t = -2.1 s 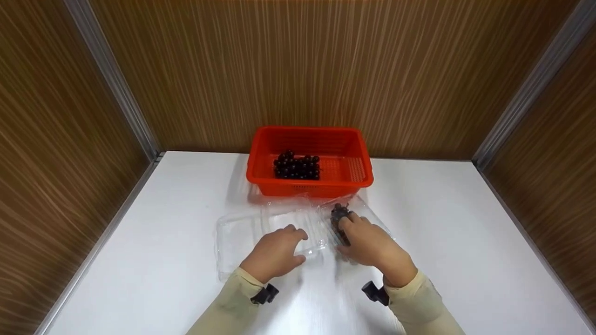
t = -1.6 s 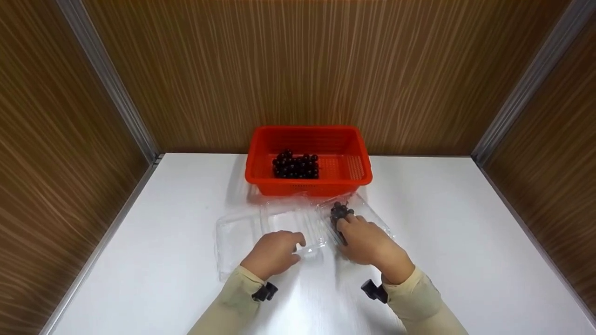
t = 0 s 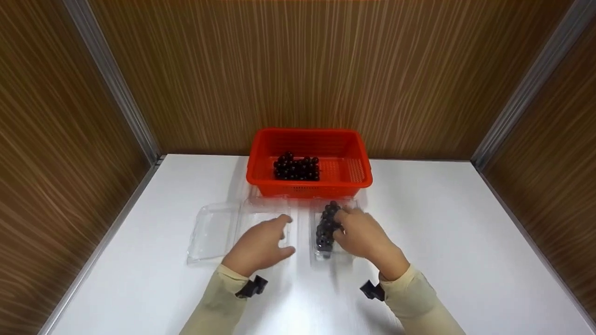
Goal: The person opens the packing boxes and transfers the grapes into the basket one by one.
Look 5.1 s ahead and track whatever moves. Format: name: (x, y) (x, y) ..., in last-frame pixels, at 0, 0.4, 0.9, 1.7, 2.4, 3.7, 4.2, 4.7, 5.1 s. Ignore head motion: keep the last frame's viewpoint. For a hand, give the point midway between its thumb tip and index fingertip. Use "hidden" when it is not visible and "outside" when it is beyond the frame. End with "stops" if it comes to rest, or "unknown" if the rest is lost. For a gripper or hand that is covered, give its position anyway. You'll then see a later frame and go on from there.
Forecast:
clear plastic clamshell grape box: (333, 229) (327, 228) (317, 229) (314, 228) (309, 228) stops
bunch of dark grapes: (328, 228) (322, 227) (311, 227) (309, 227) stops
left hand: (298, 233) (312, 243) (292, 243) (295, 238) (323, 241) (324, 239) (332, 238) stops
right hand: (345, 223) (352, 228) (342, 226) (343, 235) (337, 235) (341, 240) (342, 241) (342, 241) (346, 237)

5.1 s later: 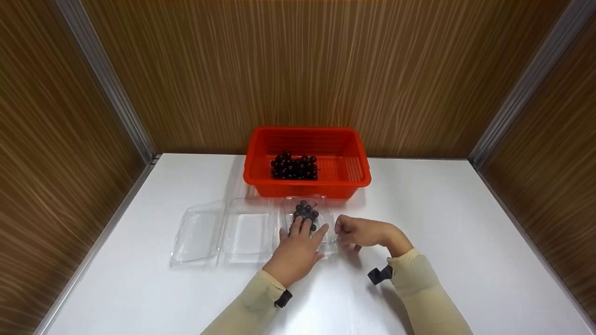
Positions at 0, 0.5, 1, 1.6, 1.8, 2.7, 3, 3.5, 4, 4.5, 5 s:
clear plastic clamshell grape box: (307, 228) (309, 230) (309, 229) (311, 230) (312, 229) (317, 230) (317, 229) (317, 230) (317, 230) (310, 228) (293, 230)
left hand: (331, 238) (335, 239) (335, 238) (337, 237) (338, 237) (342, 237) (342, 238) (353, 229) (351, 226) (320, 217) (268, 222)
right hand: (344, 236) (345, 242) (346, 244) (347, 249) (348, 250) (349, 250) (350, 247) (354, 247) unknown

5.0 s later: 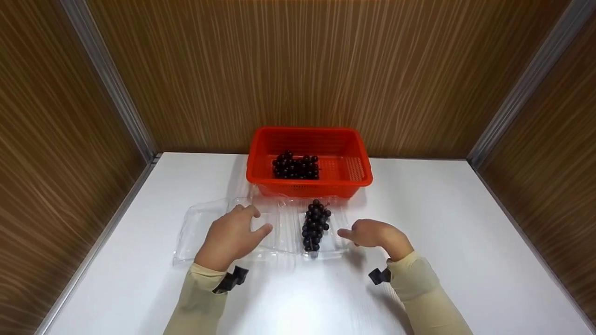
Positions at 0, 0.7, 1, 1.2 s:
left hand: (271, 220) (270, 221) (290, 208) (297, 209)
right hand: (352, 238) (354, 222) (341, 209) (336, 202)

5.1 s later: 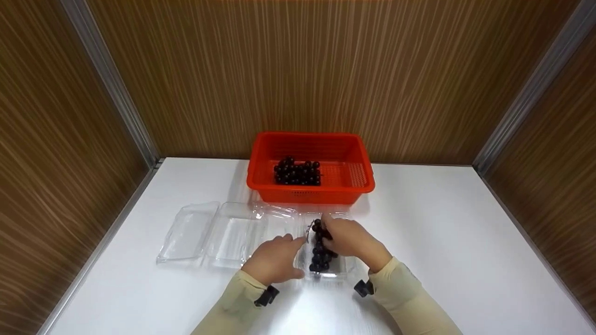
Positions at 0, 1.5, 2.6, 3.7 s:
bunch of dark grapes: (321, 246) (322, 241) (324, 234) (324, 214)
left hand: (310, 254) (310, 257) (311, 254) (309, 227)
right hand: (330, 233) (330, 225) (331, 218) (335, 202)

